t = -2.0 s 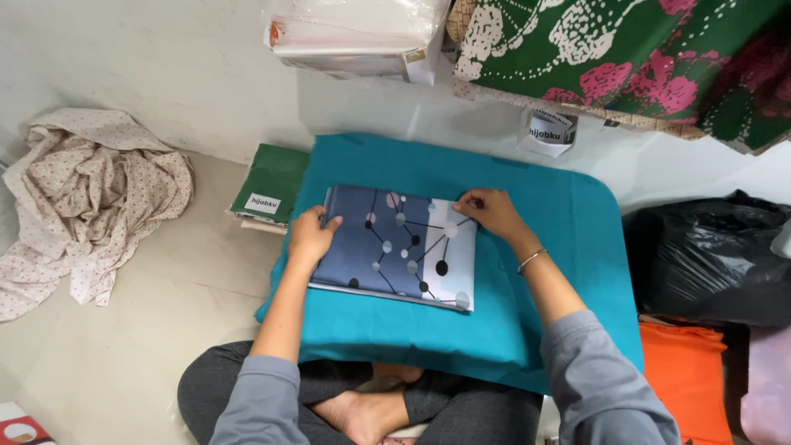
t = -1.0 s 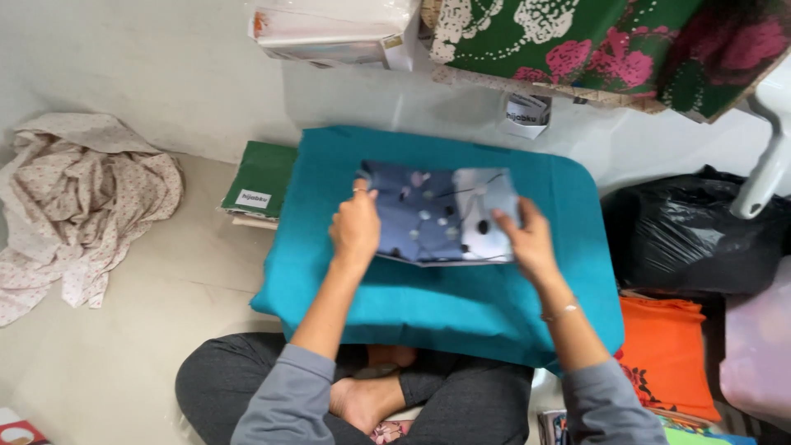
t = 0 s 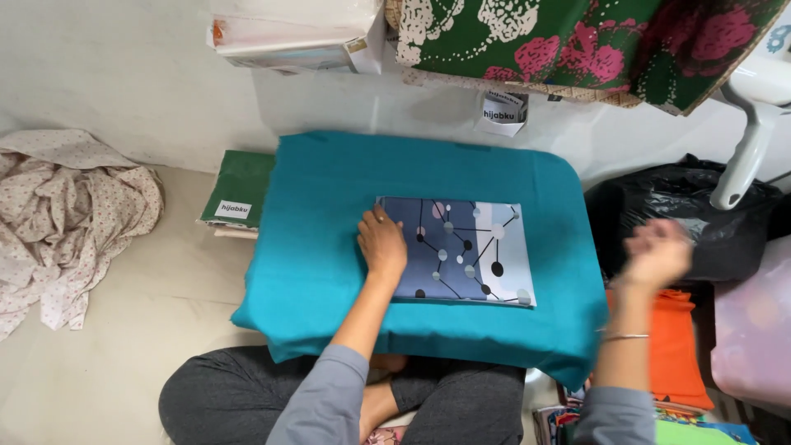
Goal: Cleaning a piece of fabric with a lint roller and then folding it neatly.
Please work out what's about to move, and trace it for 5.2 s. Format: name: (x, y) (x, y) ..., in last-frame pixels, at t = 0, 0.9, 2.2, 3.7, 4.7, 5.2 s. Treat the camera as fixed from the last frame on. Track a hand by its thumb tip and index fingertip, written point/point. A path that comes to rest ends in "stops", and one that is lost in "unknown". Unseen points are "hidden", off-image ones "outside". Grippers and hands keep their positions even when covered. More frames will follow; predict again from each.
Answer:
blue patterned fabric: (455, 250) (440, 256) (447, 246) stops
white lint roller: (756, 114) (496, 245) (422, 268) (499, 273) (505, 233) (578, 264)
left hand: (397, 226)/(377, 210) (394, 252)/(370, 221) (375, 263)/(374, 255) (432, 252)/(411, 220) (438, 258)/(415, 222) (430, 309)/(428, 257)
right hand: (661, 230)/(662, 220) (527, 302)/(536, 266) (428, 322)/(435, 281) (501, 323)/(515, 285) (506, 282)/(515, 250) (579, 316)/(591, 287)

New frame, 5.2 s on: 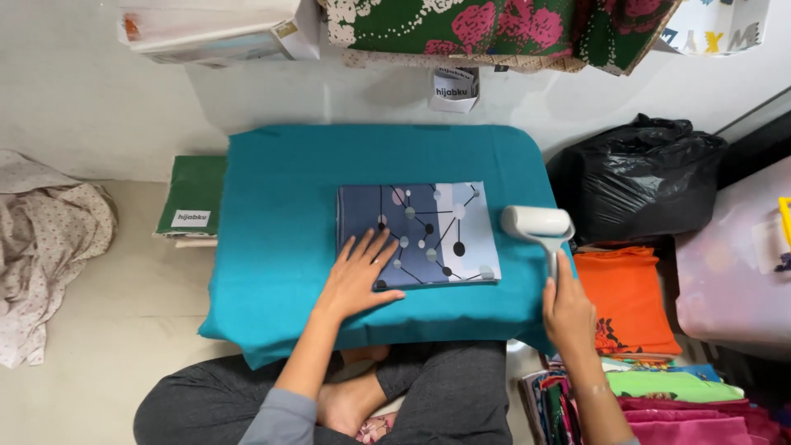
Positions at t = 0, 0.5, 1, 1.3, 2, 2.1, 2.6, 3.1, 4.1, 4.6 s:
blue patterned fabric: (415, 235) (416, 233) (419, 265) (400, 252) (394, 249) (394, 249) (393, 248) (399, 243) (392, 251) (395, 250)
white lint roller: (541, 235) (546, 230) (546, 230) (528, 221) (414, 261) (390, 250) (394, 259) (354, 214) (407, 217) (449, 244)
left hand: (403, 296)/(395, 244) (348, 270)/(361, 260) (325, 185)/(333, 182) (335, 199)/(320, 197) (338, 244)/(310, 234) (330, 249)/(305, 238) (313, 260)/(304, 250) (312, 264)/(317, 246) (356, 228)/(354, 209) (373, 239)/(350, 204)
right hand: (548, 285)/(558, 256) (484, 286)/(477, 267) (533, 223)/(532, 219) (518, 219)/(537, 200) (456, 281)/(447, 255) (433, 274)/(419, 250) (429, 287)/(420, 258) (366, 251)/(374, 225) (410, 257)/(423, 231) (450, 278)/(464, 253)

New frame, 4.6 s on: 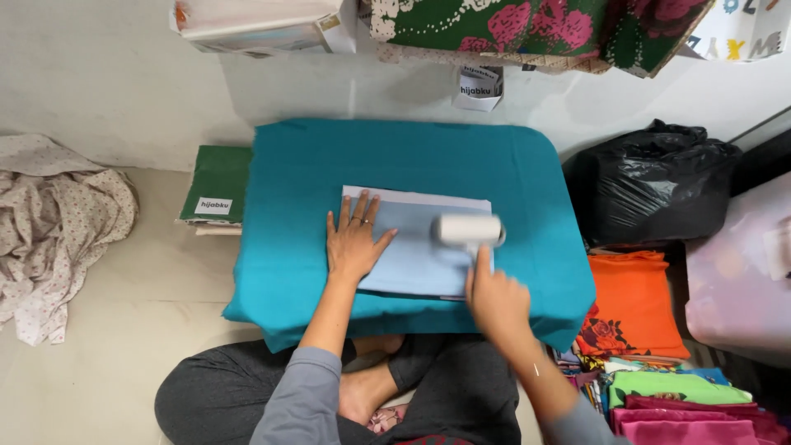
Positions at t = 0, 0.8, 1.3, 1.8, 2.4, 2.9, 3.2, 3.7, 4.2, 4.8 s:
blue patterned fabric: (417, 244) (420, 245) (412, 249) (416, 247) (463, 138) (442, 279) (436, 266) (427, 236) (424, 235) (433, 240)
white lint roller: (472, 239) (501, 210) (755, 21) (722, 67) stops
left hand: (395, 232)/(373, 197) (398, 232)/(378, 199) (437, 224)/(430, 190) (469, 211)/(452, 205) (436, 117)/(437, 112) (394, 325)/(413, 314) (386, 293)/(409, 280) (393, 250)/(379, 241) (402, 225)/(374, 223) (408, 226)/(399, 215)
right hand: (473, 272)/(488, 247) (512, 248)/(522, 224) (750, 76)/(790, 37) (694, 112)/(759, 72) (511, 174)/(522, 164) (508, 315)/(502, 319) (494, 278)/(485, 271) (468, 223)/(470, 225) (461, 229)/(472, 216) (467, 223)/(468, 198)

